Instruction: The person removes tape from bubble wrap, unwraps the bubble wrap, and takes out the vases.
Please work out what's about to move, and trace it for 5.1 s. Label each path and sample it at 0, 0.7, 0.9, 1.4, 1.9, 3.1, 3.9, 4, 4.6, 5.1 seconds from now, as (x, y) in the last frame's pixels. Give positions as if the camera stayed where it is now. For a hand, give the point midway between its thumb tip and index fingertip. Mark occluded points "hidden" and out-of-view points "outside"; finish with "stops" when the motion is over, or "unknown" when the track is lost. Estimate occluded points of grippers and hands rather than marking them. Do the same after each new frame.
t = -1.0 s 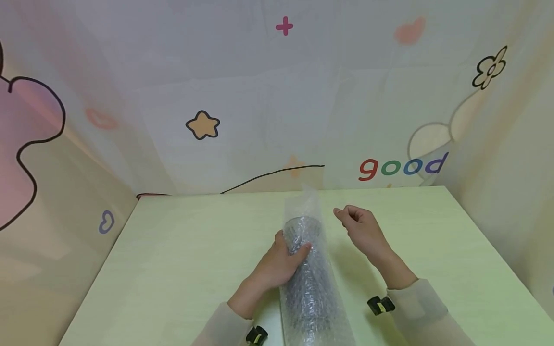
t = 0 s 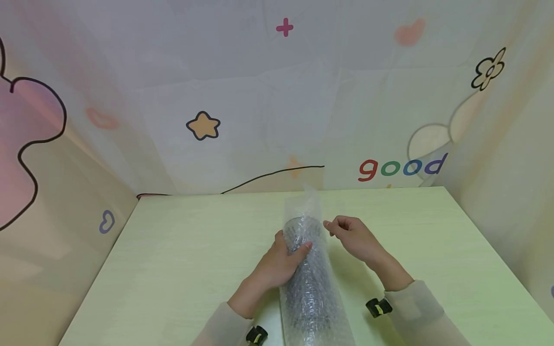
left hand: (296, 231) (297, 231) (297, 231) (297, 232) (298, 232) (295, 230) (296, 230) (296, 230) (302, 224) (313, 235)
right hand: (328, 226) (321, 235) (319, 236) (316, 239) (314, 240) (318, 239) (317, 239) (317, 239) (321, 238) (324, 239)

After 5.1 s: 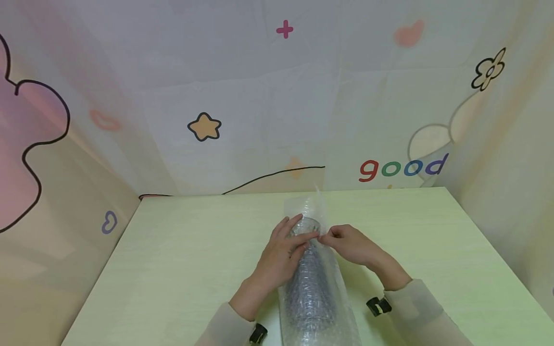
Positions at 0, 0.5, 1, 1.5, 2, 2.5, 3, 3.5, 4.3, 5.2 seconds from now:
ribbed gray glass vase: (309, 277) (308, 275) (307, 276) (306, 276) (302, 276) (299, 276) (296, 276) stops
left hand: (313, 235) (310, 239) (315, 244) (314, 246) (311, 245) (310, 244) (304, 246) stops
right hand: (324, 239) (327, 238) (330, 237) (331, 236) (334, 236) (338, 237) stops

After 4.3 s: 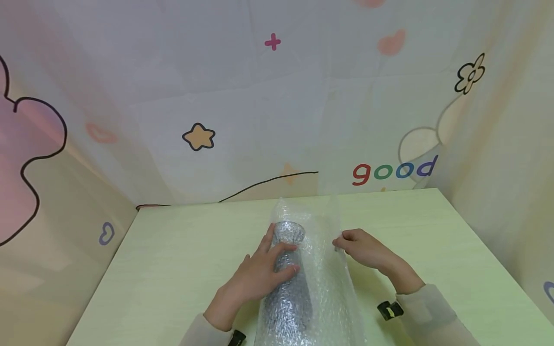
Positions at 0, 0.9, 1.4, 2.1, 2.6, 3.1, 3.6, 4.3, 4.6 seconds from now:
ribbed gray glass vase: (288, 280) (288, 280) (286, 280) (283, 280) (280, 279) (278, 278) (276, 278) (271, 278) (267, 279)
left hand: (299, 251) (298, 251) (296, 252) (293, 250) (293, 260) (287, 262) (286, 263) (280, 267) (275, 267)

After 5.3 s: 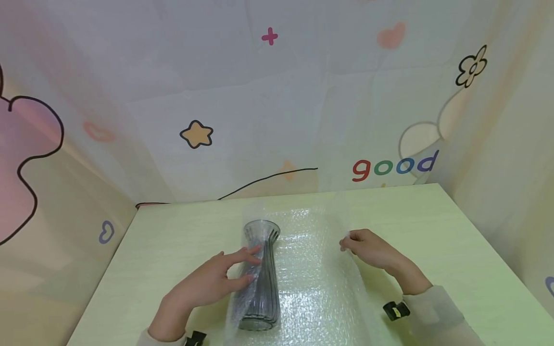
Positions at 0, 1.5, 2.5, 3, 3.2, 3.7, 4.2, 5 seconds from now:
left hand: (262, 264) (259, 266) (260, 266) (261, 263) (262, 261) (263, 258) (262, 256) (242, 255)
right hand: (339, 240) (351, 230) (323, 234) (305, 243) (298, 245) (270, 254) (263, 261) (263, 261)

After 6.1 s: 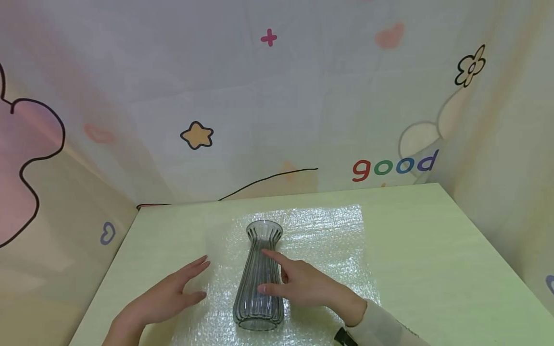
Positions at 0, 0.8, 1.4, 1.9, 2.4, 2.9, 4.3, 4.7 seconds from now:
left hand: (217, 270) (210, 289) (211, 271) (222, 265) (221, 260) (230, 258) (262, 258) (261, 258)
right hand: (264, 262) (264, 262) (264, 262) (266, 260) (274, 266) (279, 264) (270, 266) (270, 266)

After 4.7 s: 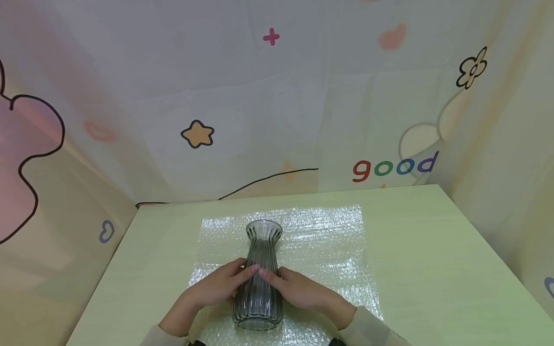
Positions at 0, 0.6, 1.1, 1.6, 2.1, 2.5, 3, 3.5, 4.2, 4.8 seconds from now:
ribbed gray glass vase: (260, 275) (259, 274) (261, 268) (273, 253) (288, 241) (302, 236) (327, 226) (350, 217) (378, 207) (394, 204)
left hand: (261, 258) (259, 256) (261, 250) (273, 238) (287, 227) (300, 222) (324, 217) (344, 214) (369, 204) (382, 200)
right hand: (270, 266) (268, 266) (268, 257) (279, 246) (295, 239) (308, 237) (331, 229) (351, 224) (375, 221) (390, 217)

